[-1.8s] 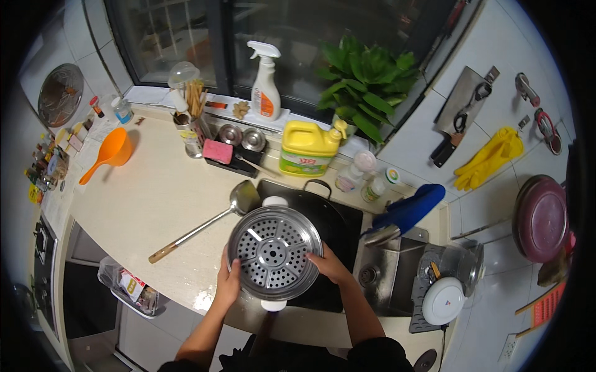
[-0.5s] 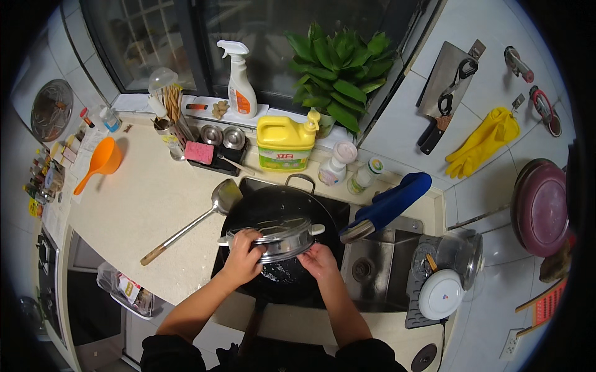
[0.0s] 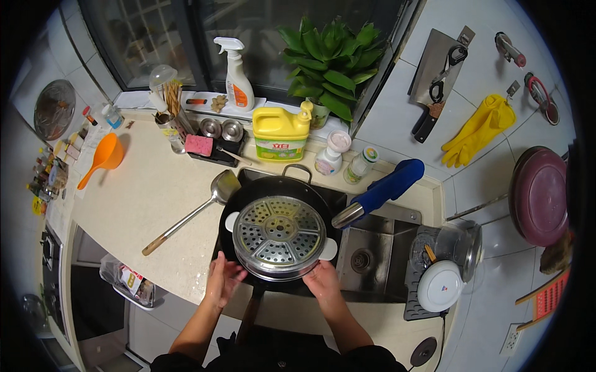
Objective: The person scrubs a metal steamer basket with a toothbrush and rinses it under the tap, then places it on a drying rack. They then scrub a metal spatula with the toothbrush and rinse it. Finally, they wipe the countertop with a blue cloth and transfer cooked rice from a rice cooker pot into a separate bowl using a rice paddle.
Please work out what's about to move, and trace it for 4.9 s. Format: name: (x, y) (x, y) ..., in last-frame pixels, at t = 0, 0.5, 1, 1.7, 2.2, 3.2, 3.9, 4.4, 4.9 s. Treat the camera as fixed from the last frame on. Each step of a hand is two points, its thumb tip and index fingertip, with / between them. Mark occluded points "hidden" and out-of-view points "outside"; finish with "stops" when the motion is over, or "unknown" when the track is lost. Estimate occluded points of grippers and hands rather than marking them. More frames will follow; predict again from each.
perforated metal steamer basket: (279, 236) (241, 248) (256, 238) (259, 229) (260, 239) (266, 234) (389, 266) (409, 271) (406, 269)
left hand: (219, 253)/(229, 260) (204, 236)/(220, 231) (237, 225)/(248, 221) (216, 222)/(236, 220) (204, 211)/(230, 216) (216, 208)/(228, 210) (246, 253)/(248, 250) (342, 271)/(342, 273) (363, 278)/(378, 270)
right hand: (320, 252)/(311, 244) (308, 226)/(307, 225) (282, 218)/(272, 222) (245, 229)/(236, 216) (305, 223)/(298, 217) (296, 264)/(308, 236) (396, 296)/(411, 285) (392, 295)/(413, 290) (422, 312)/(440, 297)

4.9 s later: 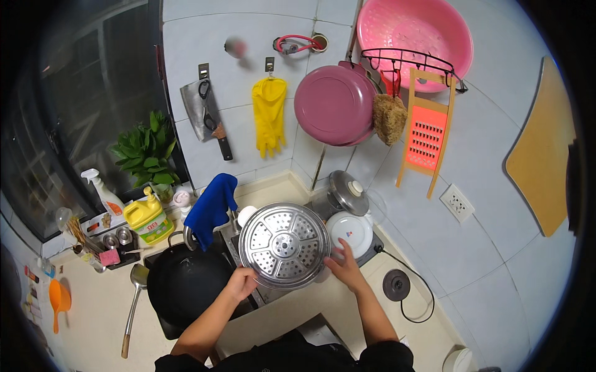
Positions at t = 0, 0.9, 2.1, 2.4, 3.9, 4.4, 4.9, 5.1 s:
perforated metal steamer basket: (284, 246) (337, 58) (404, 37) (407, 37) hidden hidden hidden hidden
metal spatula with wooden handle: (133, 307) (133, 307) (133, 307) (133, 307) (133, 307) (135, 308) (125, 312) (158, 316)
left hand: (255, 273)/(264, 261) (231, 299)/(234, 294) (213, 316)/(214, 311) (213, 317)/(215, 314) (226, 355)/(234, 356) (134, 339)/(127, 331) (139, 354)/(147, 356) (168, 352)/(179, 354)
right hand: (326, 263)/(335, 242) (396, 86)/(403, 61) (445, 47)/(453, 42) (445, 48)/(454, 49) (224, 347)/(231, 351) (232, 340)/(232, 342) (218, 298)/(216, 298) (215, 271)/(212, 266)

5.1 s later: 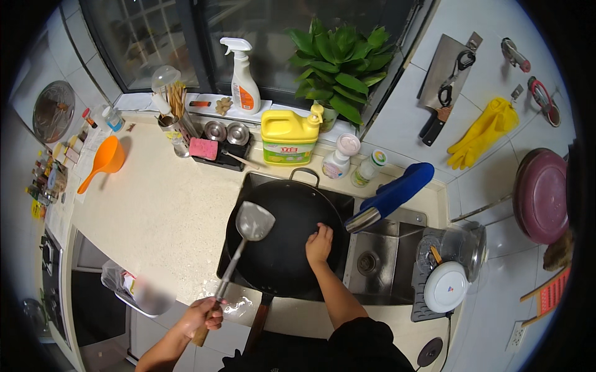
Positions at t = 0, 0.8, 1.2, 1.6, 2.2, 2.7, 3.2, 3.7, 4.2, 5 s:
metal spatula with wooden handle: (234, 262) (272, 247) (270, 248) (274, 237) (264, 246) (279, 238) (277, 255) (250, 265) (263, 263) (251, 284)
left hand: (212, 298)/(223, 305) (246, 258)/(264, 259) (248, 248)/(272, 254) (253, 240)/(275, 242) (261, 258)/(260, 245) (259, 236)/(281, 240) (282, 242)/(288, 242) (254, 264)/(260, 260) (251, 264)/(265, 262) (263, 261)/(264, 257)
right hand: (318, 232)/(319, 225) (264, 256)/(256, 261) (310, 234)/(312, 232) (252, 260)/(241, 255) (305, 240)/(307, 236) (256, 258)/(250, 260) (290, 228)/(285, 226) (289, 226)/(283, 222) (303, 215)/(297, 217) (300, 229)/(290, 231)

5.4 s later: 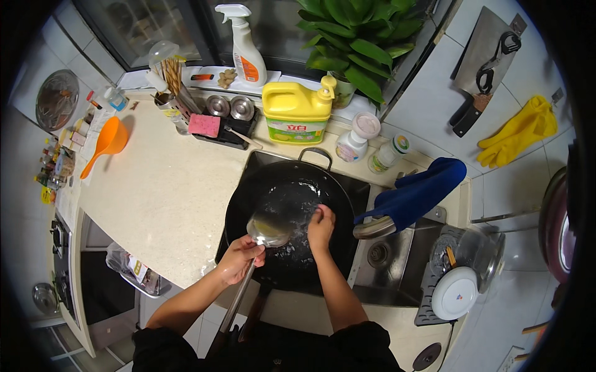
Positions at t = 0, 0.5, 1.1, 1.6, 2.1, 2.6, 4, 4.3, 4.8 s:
metal spatula with wooden handle: (247, 277) (248, 268) (253, 266) (248, 271) (271, 264) (266, 268) (251, 291) (251, 295) (253, 303)
left hand: (263, 246)/(264, 243) (263, 237)/(263, 236) (268, 241)/(267, 240) (266, 242)/(268, 240) (273, 250)/(267, 240) (274, 250)/(280, 243) (262, 272)/(263, 259) (261, 278)/(261, 264) (264, 287)/(265, 269)
right hand: (321, 208)/(321, 206) (277, 237)/(277, 227) (282, 240)/(286, 227) (278, 231)/(271, 232) (286, 235)/(282, 230) (283, 233)/(286, 225) (270, 265)/(260, 247) (273, 283)/(263, 266) (283, 295)/(273, 282)

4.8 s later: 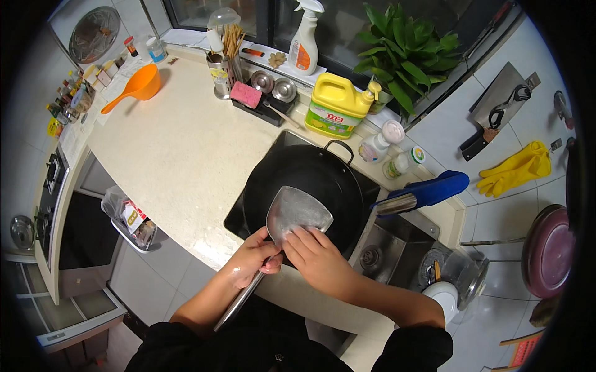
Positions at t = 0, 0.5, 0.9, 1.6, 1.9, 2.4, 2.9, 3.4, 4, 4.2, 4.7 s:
metal spatula with wooden handle: (265, 264) (264, 258) (266, 261) (270, 262) (269, 263) (268, 262) (272, 263) (276, 268) (271, 262) (255, 258) (238, 239)
beige toothbrush: (283, 115) (283, 115) (283, 115) (283, 115) (283, 115) (283, 115) (283, 115) (283, 115) (283, 115) (283, 116) (303, 167)
left hand: (280, 249)/(285, 232) (275, 243)/(279, 229) (278, 238)/(280, 223) (283, 243)/(291, 233) (280, 243)/(288, 235) (279, 241)/(287, 236) (282, 241)/(289, 239) (289, 248)/(299, 243) (280, 244)/(287, 240) (265, 241)/(269, 239) (247, 234)/(256, 219)
right hand: (298, 260)/(292, 245) (308, 235)/(327, 197) (288, 228)/(322, 199) (300, 246)/(297, 231) (296, 259)/(292, 246) (295, 261)/(290, 240) (289, 249)/(283, 228) (298, 207)/(299, 199) (294, 184)/(296, 183) (297, 139)/(303, 132) (314, 189)/(312, 188)

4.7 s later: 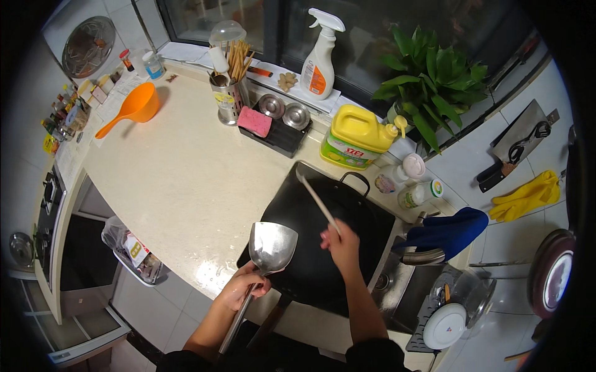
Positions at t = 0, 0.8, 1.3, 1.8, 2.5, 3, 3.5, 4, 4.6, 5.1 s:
metal spatula with wooden handle: (254, 284) (274, 274) (288, 281) (279, 284) (282, 289) (285, 289) (289, 290) (283, 290) (284, 294) (284, 299)
beige toothbrush: (319, 203) (338, 255) (316, 262) (335, 264) (315, 277) (325, 283) (336, 270) (334, 276) (335, 261) (324, 283)
left hand: (264, 278)/(272, 261) (286, 271)/(290, 250) (298, 279)/(304, 252) (290, 280)/(293, 254) (293, 283)/(297, 260) (295, 283)/(300, 265) (298, 286)/(304, 267) (293, 284)/(297, 267) (294, 289)/(301, 272) (294, 293)/(301, 281)
right hand: (331, 226)/(328, 224) (345, 279)/(346, 262) (328, 280)/(318, 262) (345, 285)/(332, 264) (325, 293)/(312, 271) (333, 298)/(323, 273) (340, 291)/(330, 265) (345, 292)/(332, 264) (338, 278)/(331, 251) (328, 288)/(315, 263)

